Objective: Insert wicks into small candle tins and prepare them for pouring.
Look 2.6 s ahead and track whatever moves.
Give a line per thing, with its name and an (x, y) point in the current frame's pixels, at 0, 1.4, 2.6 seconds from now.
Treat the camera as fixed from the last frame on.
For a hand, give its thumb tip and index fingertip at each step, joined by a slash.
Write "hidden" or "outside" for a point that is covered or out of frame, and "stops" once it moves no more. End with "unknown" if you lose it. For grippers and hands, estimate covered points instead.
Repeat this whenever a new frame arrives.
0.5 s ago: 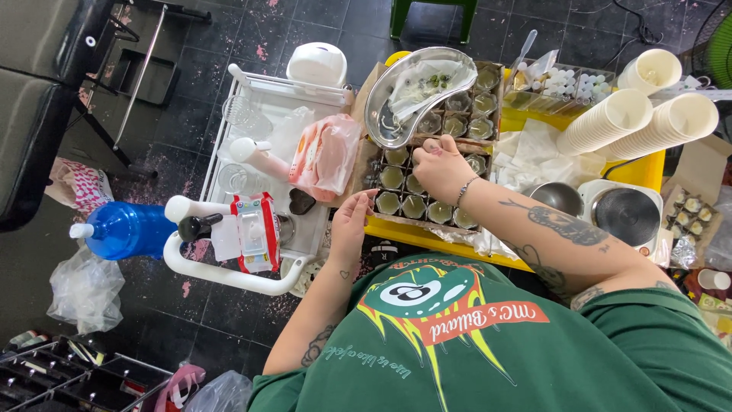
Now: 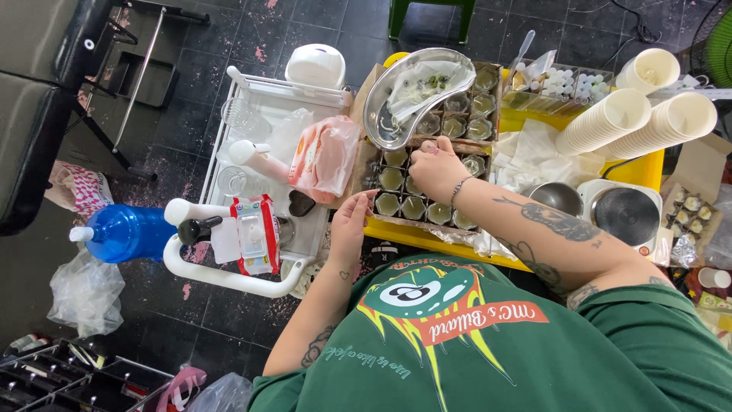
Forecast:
left hand: (365, 198)/(376, 193) (369, 180)/(379, 174) (376, 163)/(383, 155)
right hand: (425, 180)/(428, 182) (458, 77)/(449, 73) (440, 95)/(442, 88)

